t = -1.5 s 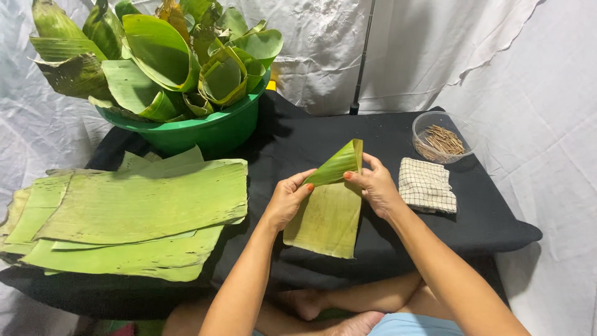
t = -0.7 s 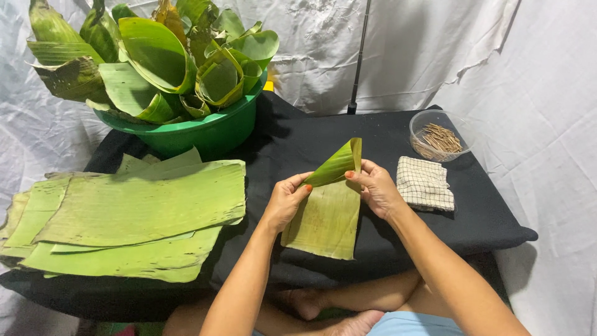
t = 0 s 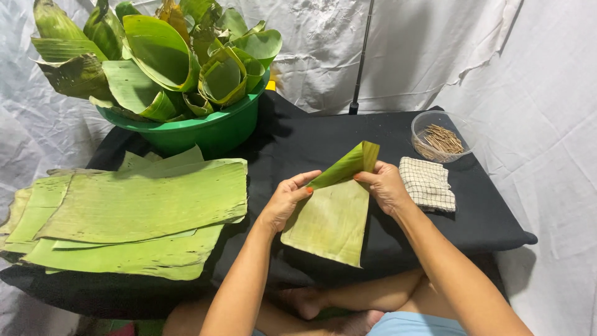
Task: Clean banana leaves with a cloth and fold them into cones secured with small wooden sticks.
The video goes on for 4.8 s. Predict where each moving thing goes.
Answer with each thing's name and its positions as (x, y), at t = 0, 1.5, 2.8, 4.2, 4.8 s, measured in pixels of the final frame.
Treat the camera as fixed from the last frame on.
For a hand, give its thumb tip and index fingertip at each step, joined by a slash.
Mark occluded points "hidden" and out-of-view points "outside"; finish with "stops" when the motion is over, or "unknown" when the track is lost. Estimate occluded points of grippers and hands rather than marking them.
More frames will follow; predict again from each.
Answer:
green banana leaf piece: (331, 201) (345, 200) (331, 159) (330, 168) (339, 170)
left hand: (313, 189)/(319, 172) (315, 192)/(316, 184) (329, 173)/(317, 154) (351, 179)/(343, 169) (347, 175)/(345, 140)
right hand: (351, 175)/(355, 165) (362, 184)/(353, 173) (350, 182)/(356, 164) (358, 182)/(357, 171) (362, 178)/(362, 170)

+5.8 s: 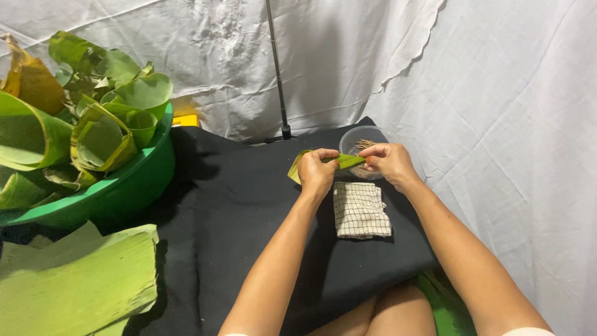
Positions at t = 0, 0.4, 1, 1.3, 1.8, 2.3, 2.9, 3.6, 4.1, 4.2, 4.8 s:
right hand: (366, 159)/(360, 151) (362, 168)/(365, 165) (371, 152)/(370, 151) (378, 153)/(376, 153) (371, 158)/(372, 161) (357, 170)/(362, 169) (368, 159)/(366, 156) (361, 169)/(366, 167) (369, 160)/(368, 161) (367, 163)/(364, 154) (360, 153)/(359, 142)

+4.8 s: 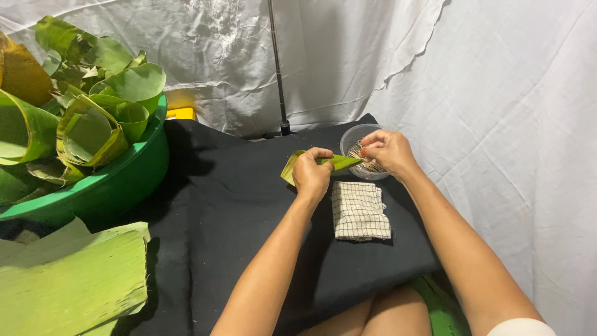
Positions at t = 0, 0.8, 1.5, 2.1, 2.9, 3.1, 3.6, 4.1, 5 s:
green banana leaf piece: (322, 162) (316, 162) (314, 161) (313, 157) (313, 157) (312, 157) (301, 158) (292, 170) (262, 185)
small wooden stick: (361, 148) (333, 164) (328, 161) (323, 162) (317, 161) (317, 162) hidden hidden hidden
left hand: (331, 165)/(331, 155) (328, 164)/(326, 154) (322, 164)/(318, 155) (317, 161)/(315, 152) (309, 157)/(304, 149) (310, 160)/(306, 150) (304, 166)/(301, 144) (302, 174)/(283, 143) (278, 195)/(263, 146)
right hand: (363, 153)/(362, 142) (341, 169)/(339, 166) (333, 157)/(334, 153) (331, 165)/(335, 166) (322, 158)/(322, 157) (322, 159)/(322, 160) (328, 151)/(344, 148) (319, 165)/(320, 159) (300, 183)/(299, 176)

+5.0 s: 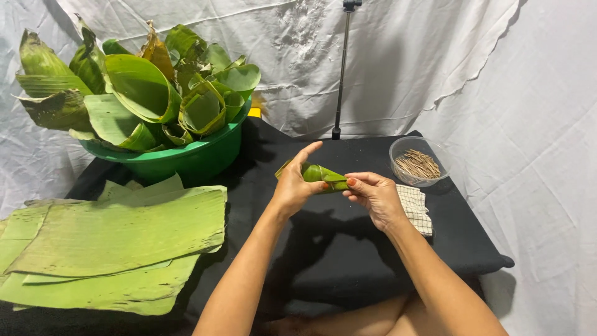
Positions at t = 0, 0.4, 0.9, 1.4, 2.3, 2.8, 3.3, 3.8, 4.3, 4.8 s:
green banana leaf piece: (315, 175) (309, 173) (309, 166) (302, 170) (320, 189) (323, 199) (315, 182) (310, 182) (300, 182) (241, 153)
left hand: (328, 185)/(322, 142) (323, 184)/(320, 141) (304, 169)/(295, 159) (320, 181)/(284, 150) (320, 196)/(325, 180) (307, 189)/(324, 188) (311, 198)/(314, 187) (294, 199)/(294, 183) (266, 177)/(271, 181) (230, 150)/(201, 150)
right hand: (348, 179)/(347, 174) (344, 182)/(341, 177) (335, 192)/(342, 179) (318, 203)/(329, 191) (348, 166)/(349, 153) (345, 173)/(342, 162) (357, 164)/(342, 157) (357, 153)/(338, 149) (321, 153)/(307, 148) (272, 139)/(278, 130)

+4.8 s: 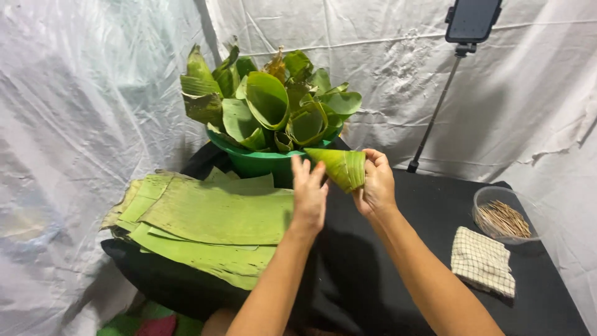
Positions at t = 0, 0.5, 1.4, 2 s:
green banana leaf piece: (340, 167) (313, 128) (284, 124) (284, 124)
left hand: (323, 162)/(294, 156) (324, 123)/(300, 113) (266, 123)/(262, 115) (236, 150)/(239, 140)
right hand: (357, 159)/(364, 152) (336, 118)/(332, 112) (318, 133)/(314, 121) (293, 165)/(286, 152)

